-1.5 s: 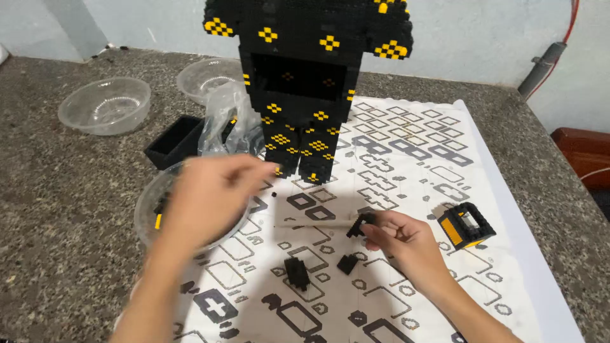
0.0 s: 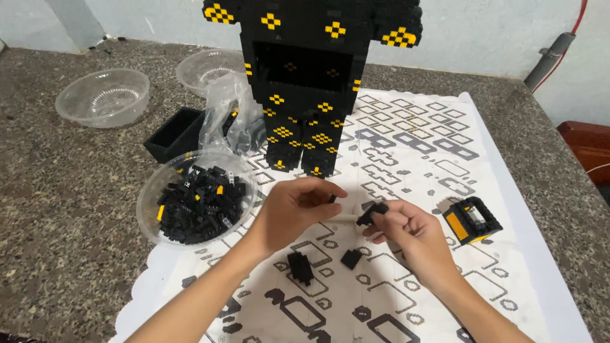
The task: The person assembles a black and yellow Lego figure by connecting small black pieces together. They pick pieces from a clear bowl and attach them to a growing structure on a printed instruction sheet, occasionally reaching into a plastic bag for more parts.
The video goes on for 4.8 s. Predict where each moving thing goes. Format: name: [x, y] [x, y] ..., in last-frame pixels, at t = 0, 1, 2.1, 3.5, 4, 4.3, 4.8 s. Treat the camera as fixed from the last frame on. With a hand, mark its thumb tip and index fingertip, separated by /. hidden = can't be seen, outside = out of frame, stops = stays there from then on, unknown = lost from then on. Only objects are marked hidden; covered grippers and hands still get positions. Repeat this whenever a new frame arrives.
tiny black brick: [333, 198] [354, 216] hidden hidden hidden hidden hidden
left hand: [340, 208]/[343, 200] [356, 223]/[358, 216] stops
right hand: [376, 216]/[369, 216] [368, 228]/[360, 204] [374, 221]/[362, 216] [377, 219]/[364, 223] [377, 221]/[362, 220] stops

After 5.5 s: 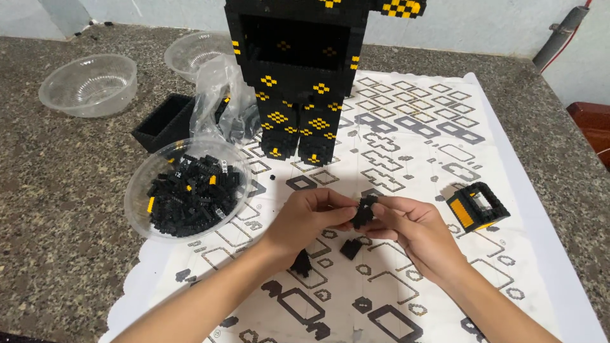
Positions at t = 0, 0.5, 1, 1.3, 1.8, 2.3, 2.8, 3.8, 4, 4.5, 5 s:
small translucent white plastic hammer: hidden hidden hidden hidden hidden [335, 182] [342, 201] [345, 190] [347, 176] [344, 187] [341, 199]
left hand: [353, 212]/[355, 208] [354, 213]/[356, 208] [354, 214]/[355, 210] [356, 214]/[357, 209] [348, 203]/[353, 202] [307, 196]/[317, 194] [334, 205]/[335, 214] [331, 198]/[335, 207] [336, 185]/[337, 196] [337, 194]/[334, 207] [333, 206]/[317, 220]
right hand: [376, 210]/[362, 205] [376, 210]/[360, 204] [374, 210]/[363, 204] [376, 212]/[366, 204] [370, 214]/[370, 186] [369, 216]/[366, 205] [366, 226]/[365, 205] [369, 224]/[361, 209] [367, 225]/[361, 204] [368, 226]/[366, 205] [368, 225]/[363, 201]

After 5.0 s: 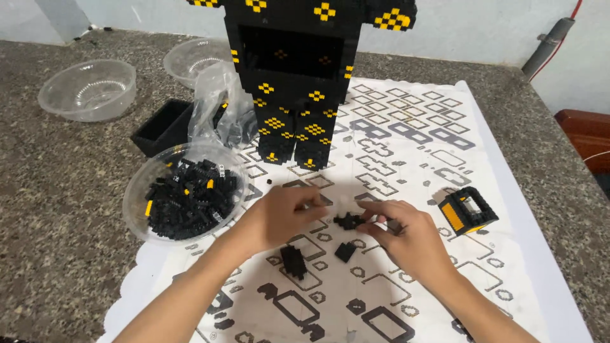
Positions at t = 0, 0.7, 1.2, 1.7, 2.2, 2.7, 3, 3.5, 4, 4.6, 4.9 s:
small square black brick block: [345, 252] [345, 252] [345, 252] [345, 252] [345, 252] [346, 252] [342, 228] [321, 198] [323, 200] [323, 202] [330, 210]
small translucent white plastic hammer: [335, 203] [337, 204] [337, 206] [340, 195] [319, 189] [310, 194] [310, 194] hidden hidden hidden hidden
left hand: [328, 210]/[313, 223] [330, 213]/[326, 223] [330, 214]/[329, 219] [333, 203]/[332, 213] [305, 201]/[324, 184] [351, 271]/[355, 247] [348, 243]/[350, 227] [322, 204]/[330, 196] [326, 202]/[338, 193] [330, 203]/[337, 197] [332, 208]/[342, 203]
right hand: [362, 228]/[357, 205] [362, 229]/[356, 205] [368, 230]/[355, 205] [366, 229]/[359, 208] [368, 229]/[360, 207] [374, 231]/[359, 206] [373, 229]/[359, 207] [373, 225]/[353, 211] [368, 223]/[354, 208] [361, 228]/[357, 217] [358, 232]/[356, 218]

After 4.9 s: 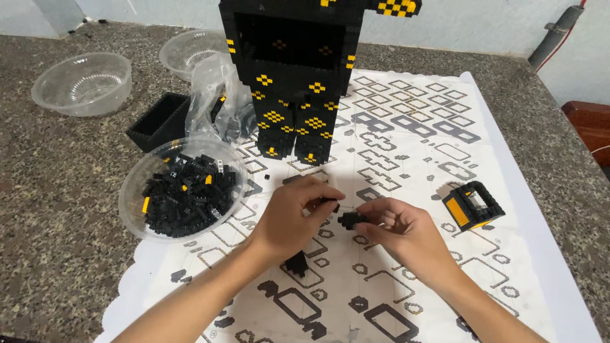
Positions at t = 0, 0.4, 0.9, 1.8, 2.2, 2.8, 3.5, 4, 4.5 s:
black stepped brick assembly: [352, 220] [350, 219] [357, 213] [360, 212] [361, 212] [355, 207] [352, 207] [354, 212] [357, 214]
small square black brick block: [331, 205] [336, 206] [343, 208] [348, 202] [343, 204] [349, 203] [349, 204] [356, 207] [359, 209]
left hand: [333, 203]/[344, 198] [341, 206]/[345, 204] [350, 216]/[358, 208] [340, 204]/[346, 189] [343, 208]/[343, 198] [345, 212]/[348, 196] [340, 205]/[346, 192] [347, 215]/[354, 197] [349, 216]/[357, 199]
right hand: [360, 228]/[358, 213] [363, 228]/[358, 206] [361, 227]/[361, 195] [360, 218]/[350, 218] [360, 217]/[354, 222] [359, 226]/[348, 214] [363, 220]/[350, 218] [368, 213]/[352, 213] [369, 215]/[354, 210]

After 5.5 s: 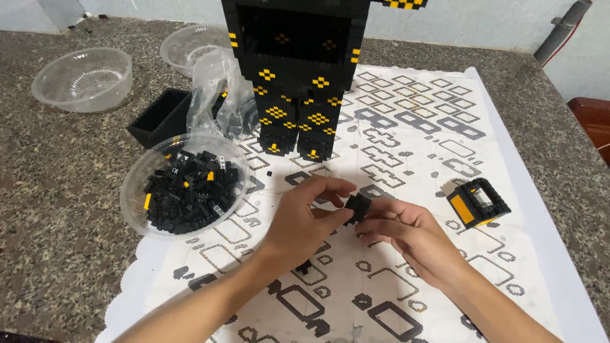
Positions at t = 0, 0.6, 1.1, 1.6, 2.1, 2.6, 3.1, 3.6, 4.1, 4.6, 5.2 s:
black stepped brick assembly: [357, 209] [359, 214] [362, 219] [363, 221] [360, 226] stops
small translucent white plastic hammer: hidden hidden hidden hidden [324, 186] [346, 201] [353, 196] [353, 195] [350, 212] [351, 223] [351, 208]
left hand: [349, 212]/[352, 190] [353, 220]/[355, 205] [354, 226]/[357, 204] [355, 227]/[357, 211] [321, 194]/[315, 180] [334, 207]/[342, 208] [345, 200]/[341, 213] [344, 204]/[346, 209] [346, 218]/[332, 230] [343, 228]/[343, 234] [343, 214]/[345, 214]
right hand: [371, 227]/[357, 211] [359, 220]/[356, 217] [363, 221]/[358, 215] [364, 224]/[355, 218] [359, 226]/[357, 211] [356, 246]/[355, 202] [353, 245]/[378, 226] [356, 242]/[360, 205] [355, 245]/[359, 193] [356, 246]/[358, 195] [357, 242]/[362, 191]

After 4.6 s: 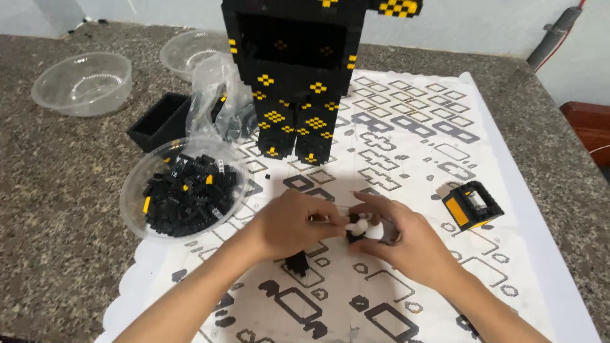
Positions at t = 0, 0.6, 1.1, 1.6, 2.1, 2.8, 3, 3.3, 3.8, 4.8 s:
black stepped brick assembly: [355, 232] [355, 228] [368, 220] [365, 222] [352, 240] [350, 244] stops
small translucent white plastic hammer: [349, 225] [349, 209] [341, 178] [345, 183] [344, 189] [350, 224] [351, 225] [348, 238] [352, 241] [360, 226]
left hand: [341, 229]/[341, 235] [342, 216]/[343, 216] [333, 186]/[340, 178] [337, 192]/[343, 190] [340, 198]/[348, 191] [337, 233]/[346, 223] [340, 235]/[344, 235] [342, 246]/[349, 237] [342, 247]/[351, 235] [353, 228]/[353, 237]
right hand: [354, 247]/[356, 197] [355, 244]/[360, 193] [382, 231]/[375, 193] [379, 235]/[369, 201] [352, 253]/[354, 226] [352, 260]/[349, 212] [353, 260]/[350, 210] [356, 261]/[350, 211] [362, 256]/[351, 212] [363, 256]/[353, 212]

